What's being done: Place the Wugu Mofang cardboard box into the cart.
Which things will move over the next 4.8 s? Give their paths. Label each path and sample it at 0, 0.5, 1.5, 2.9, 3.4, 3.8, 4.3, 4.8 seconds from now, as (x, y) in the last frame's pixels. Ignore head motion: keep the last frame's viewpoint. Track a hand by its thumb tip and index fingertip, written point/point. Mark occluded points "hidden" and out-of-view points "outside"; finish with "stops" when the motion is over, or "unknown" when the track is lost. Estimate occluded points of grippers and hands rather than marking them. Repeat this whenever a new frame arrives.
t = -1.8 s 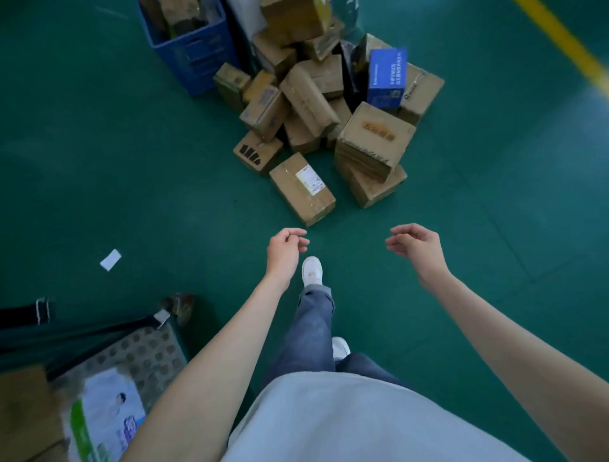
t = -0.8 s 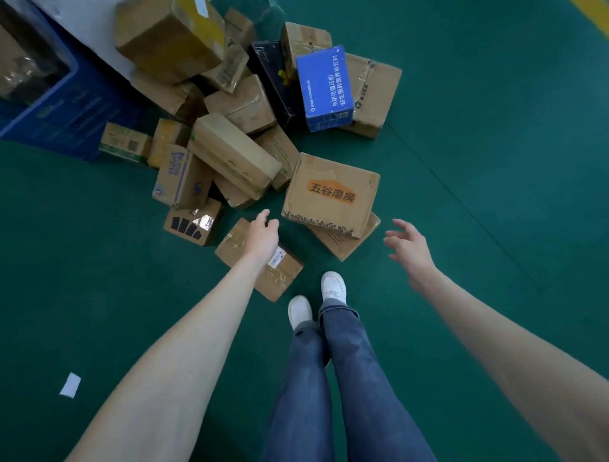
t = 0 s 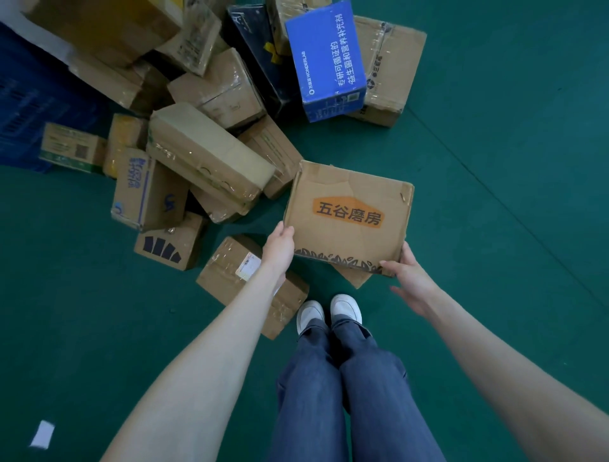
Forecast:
Wugu Mofang cardboard box with orange logo: (348, 216) (345, 287) outside hidden outside outside outside outside
left hand: (290, 229)/(281, 221) (224, 397)/(221, 336) outside unknown
right hand: (382, 265)/(390, 236) (456, 396)/(443, 333) outside unknown

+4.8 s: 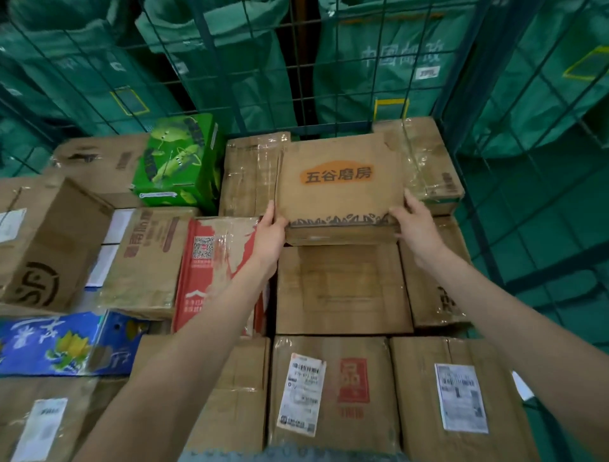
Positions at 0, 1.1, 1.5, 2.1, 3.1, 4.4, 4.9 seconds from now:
Wugu Mofang cardboard box with orange logo: (340, 186) (343, 165) (330, 158) (326, 169) (334, 152) (345, 148) (345, 148)
left hand: (285, 216)/(272, 200) (292, 173)/(283, 160) (272, 168)/(269, 161) (270, 159)/(272, 184) (300, 175)/(289, 165) (295, 254)/(309, 246) (288, 419)/(307, 423)
right hand: (392, 205)/(401, 185) (389, 163)/(391, 154) (371, 165)/(379, 157) (373, 147)/(401, 113) (371, 154)/(375, 158) (381, 249)/(374, 243) (390, 449)/(380, 447)

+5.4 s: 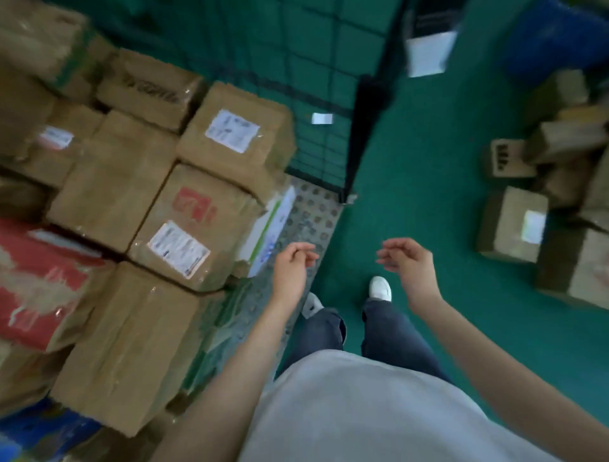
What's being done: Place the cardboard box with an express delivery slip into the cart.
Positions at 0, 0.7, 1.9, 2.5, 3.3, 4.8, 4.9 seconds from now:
taped cardboard box with white delivery slip: (514, 225) (514, 225) (514, 225) (527, 228) outside (350, 350) (325, 343)
left hand: (298, 252)/(315, 252) (560, 261)/(580, 268) (544, 197)/(536, 197) (528, 211)/(511, 210) outside (317, 435)/(275, 412) (286, 426)/(244, 405)
right hand: (395, 255)/(385, 249) outside (599, 243)/(598, 237) (552, 245)/(551, 237) outside (420, 337)/(396, 322) (385, 323)/(366, 324)

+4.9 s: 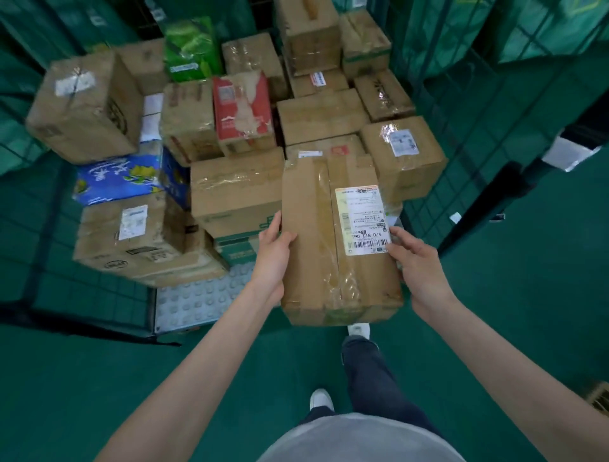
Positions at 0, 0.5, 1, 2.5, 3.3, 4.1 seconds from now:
taped cardboard box with white delivery slip: (341, 238) (332, 127) (324, 101) outside (251, 3) outside
left hand: (290, 230)/(282, 208) (297, 143)/(292, 139) (293, 130)/(285, 122) (237, 18)/(227, 16) (238, 42)/(226, 44) (277, 95)/(285, 87)
right hand: (388, 243)/(380, 228) (365, 134)/(361, 123) (354, 137)/(349, 121) (280, 12)/outside (280, 39)/(280, 29) (327, 81)/(320, 72)

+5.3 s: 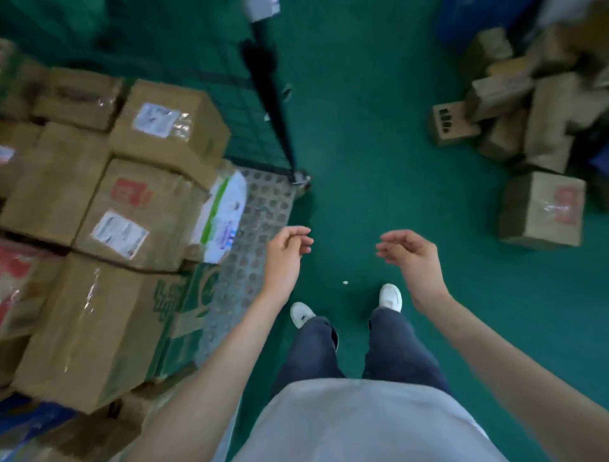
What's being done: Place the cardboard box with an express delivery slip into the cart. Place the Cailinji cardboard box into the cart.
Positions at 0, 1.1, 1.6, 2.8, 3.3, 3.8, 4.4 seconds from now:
cardboard box with red stamp logo and VIP print: (544, 210) (544, 210) (544, 210) (600, 193) outside outside (528, 248)
left hand: (294, 241)/(308, 236) (601, 172)/outside outside (596, 183)/(582, 182) outside outside (550, 288)/(507, 267)
right hand: (392, 250)/(382, 242) outside outside outside outside outside outside/(584, 211)

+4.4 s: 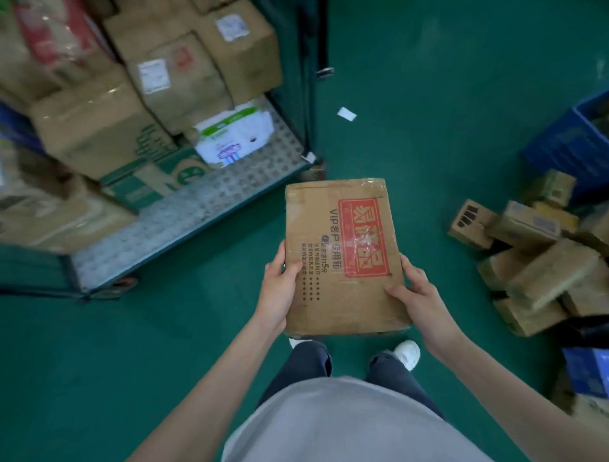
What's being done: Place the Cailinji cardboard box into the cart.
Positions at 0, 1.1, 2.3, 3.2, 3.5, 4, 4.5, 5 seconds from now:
cardboard box with red stamp logo and VIP print: (344, 256) (156, 46) outside outside outside outside outside hidden
left hand: (303, 257)/(300, 234) (126, 74)/(118, 66) outside outside outside (120, 13)/(126, 4) (171, 67)/(178, 66) (289, 126)/(296, 132)
right hand: (390, 282)/(391, 251) (199, 51)/(190, 24) outside outside outside outside (224, 80)/(218, 70) (330, 177)/(328, 166)

